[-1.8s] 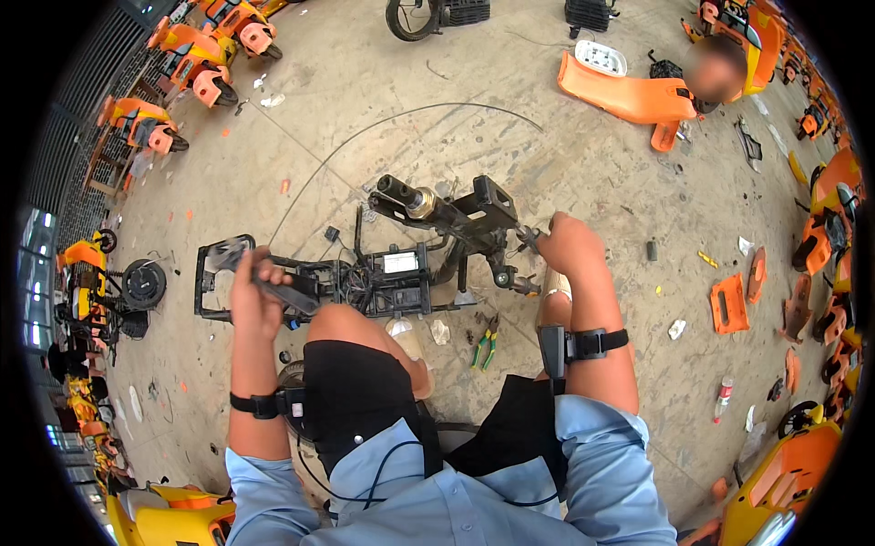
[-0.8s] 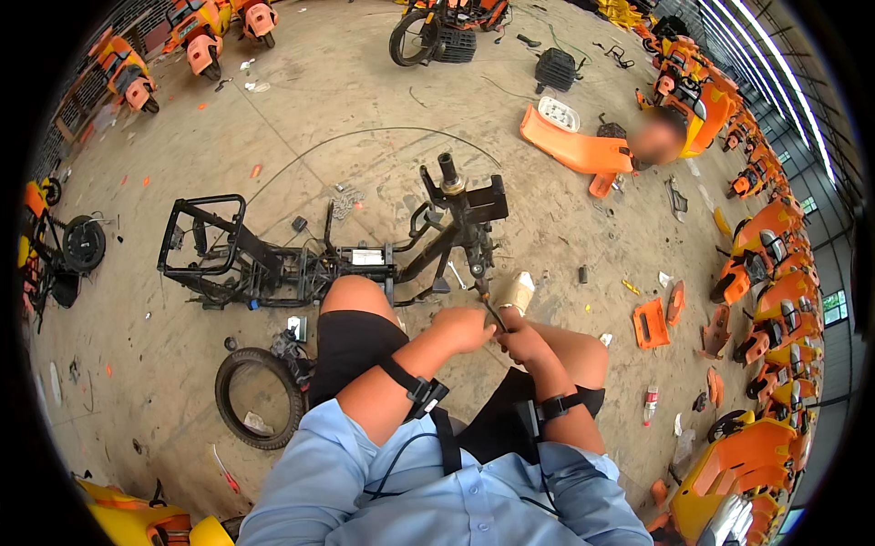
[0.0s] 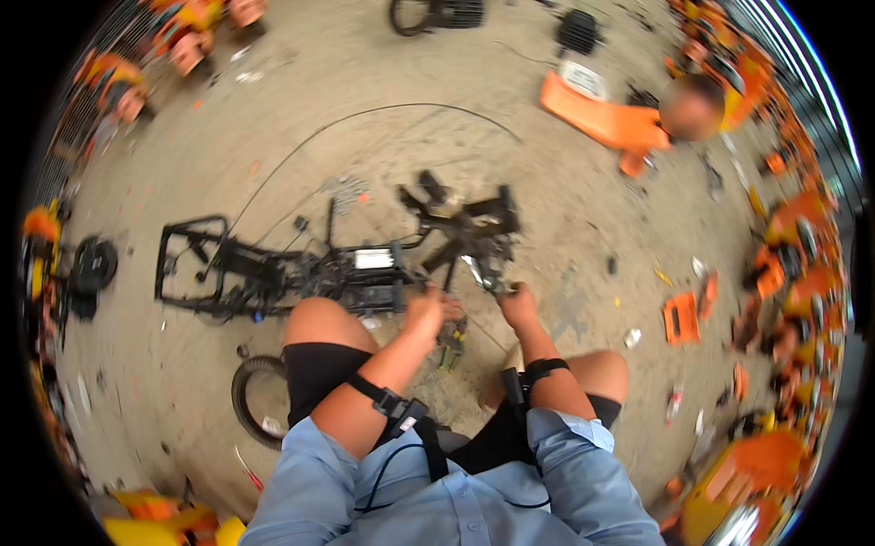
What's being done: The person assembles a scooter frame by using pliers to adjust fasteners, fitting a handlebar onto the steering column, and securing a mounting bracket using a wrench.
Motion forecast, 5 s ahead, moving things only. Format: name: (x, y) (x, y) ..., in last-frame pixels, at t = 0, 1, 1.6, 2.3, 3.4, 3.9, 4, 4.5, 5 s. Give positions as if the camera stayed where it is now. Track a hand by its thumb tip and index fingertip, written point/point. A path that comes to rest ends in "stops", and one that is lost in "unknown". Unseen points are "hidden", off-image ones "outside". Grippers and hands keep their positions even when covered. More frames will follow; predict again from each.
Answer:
adjustable wrench: (421, 287) (422, 270) (196, 275) (207, 296) (333, 272) (698, 68) (656, 43) outside (536, 208)
left hand: (434, 281)/(451, 300) (429, 265)/(446, 273) (204, 275)/(195, 271) (215, 293)/(204, 287) (343, 284)/(333, 270) (713, 80)/(693, 75) (673, 51)/(659, 56) outside (529, 204)/(519, 206)
right hand: (497, 297)/(512, 285) (496, 285)/(514, 271) (498, 313)/(506, 297) (495, 326)/(494, 314) (680, 457)/(673, 462) (747, 504)/(742, 503) (739, 492)/(733, 494) (764, 320)/(759, 324) (749, 278)/(745, 284)

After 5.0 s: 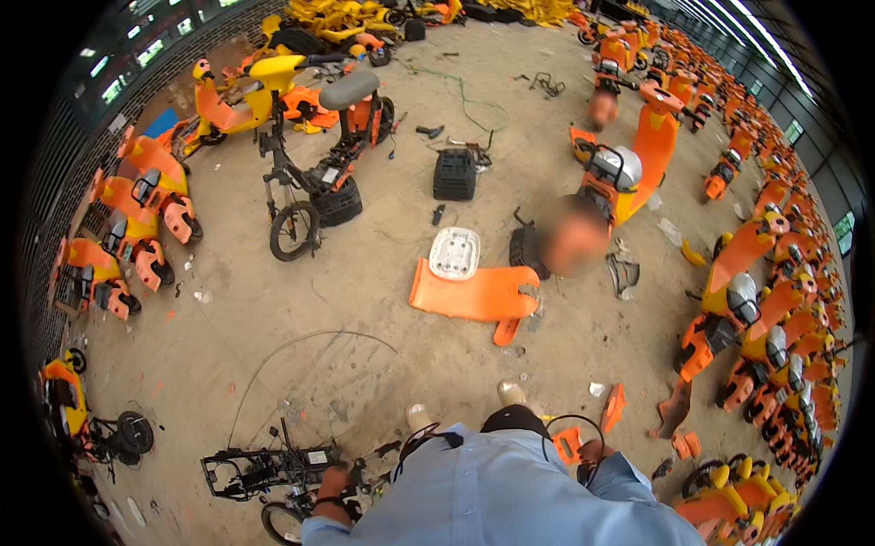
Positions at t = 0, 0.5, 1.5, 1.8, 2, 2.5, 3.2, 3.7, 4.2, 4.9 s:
adjustable wrench: (355, 472) (414, 472) (403, 469) (379, 475) (376, 487) (338, 459) (233, 455) (181, 445) (167, 488) (159, 530)
left hand: (348, 475)/(347, 473) (395, 480)/(390, 475) (397, 471)/(397, 472) (376, 478)/(374, 476) (382, 488)/(382, 488) (341, 458)/(346, 461) (287, 428)/(295, 432) (179, 440)/(185, 445) (197, 462)/(204, 462) (156, 526)/(161, 529)
right hand: (579, 448)/(580, 448) (579, 330)/(577, 328) (569, 319)/(569, 318) (559, 352)/(562, 348) (496, 334)/(502, 334) (358, 245)/(363, 246) (229, 255)/(230, 251) (215, 288)/(218, 286) (108, 371)/(110, 372) (128, 388)/(130, 385)

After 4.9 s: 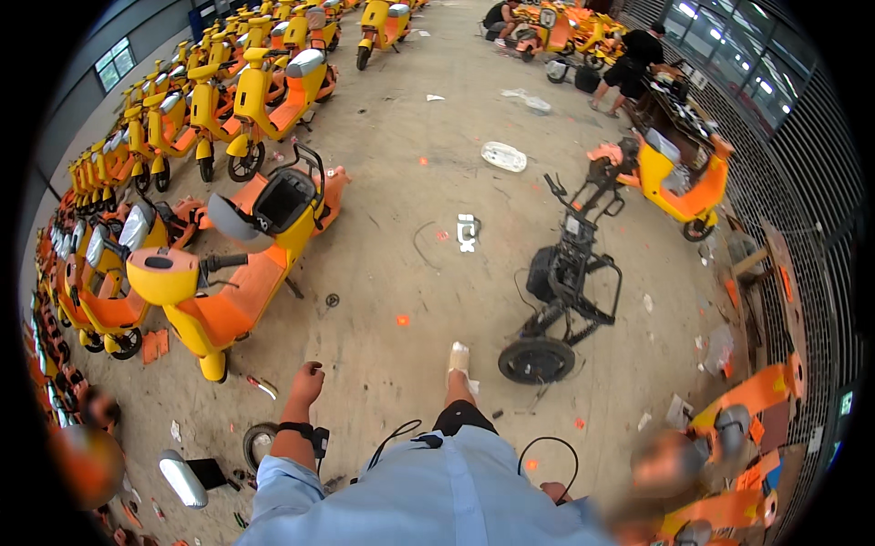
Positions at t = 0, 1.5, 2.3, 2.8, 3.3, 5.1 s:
adjustable wrench: (314, 369) hidden (386, 34) hidden hidden hidden
left hand: (320, 371)/(319, 367) (361, 97)/(359, 100) (389, 34)/(389, 37) (386, 45)/(384, 47) (398, 30)/(397, 32) (431, 2)/(431, 4)
right hand: (542, 491)/(543, 493) (492, 117)/(496, 122) (474, 97)/(476, 100) (466, 32)/(466, 34) (475, 48)/(477, 49) (478, 13)/(479, 14)

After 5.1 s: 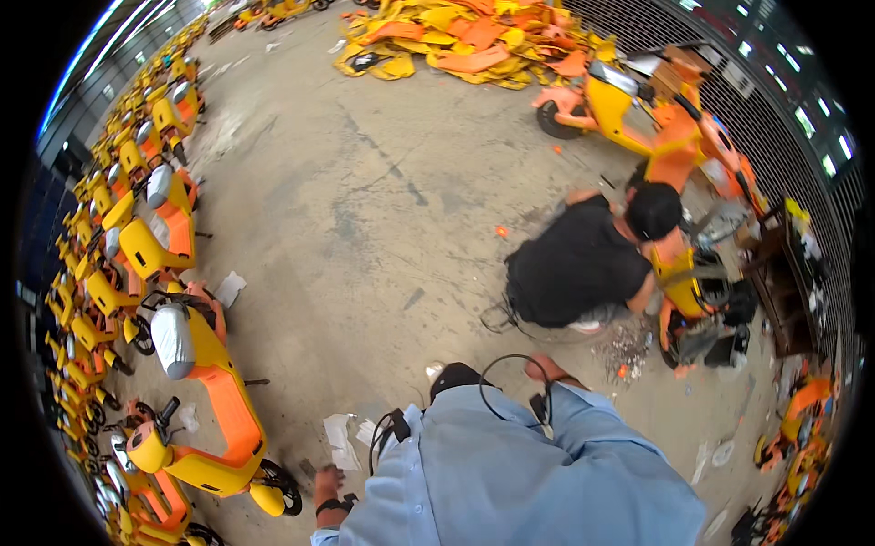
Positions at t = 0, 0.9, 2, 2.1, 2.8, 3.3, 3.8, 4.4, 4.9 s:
adjustable wrench: hidden (222, 219) (209, 135) (212, 115) (220, 84) (224, 70) (220, 67) (216, 65) (216, 58)
left hand: (336, 466)/(340, 466) (223, 220)/(223, 220) (211, 133)/(210, 136) (214, 114)/(213, 117) (221, 113)/(221, 116) (225, 69)/(225, 70) (222, 78)/(223, 79) (217, 64)/(217, 66) (218, 60)/(218, 62)
right hand: (525, 366)/(529, 367) (468, 287)/(474, 291) (331, 98)/(336, 100) (328, 97)/(333, 100) (278, 51)/(281, 51) (293, 51)/(296, 52) (273, 34)/(275, 34) (274, 41)/(276, 41) (262, 36)/(263, 37)

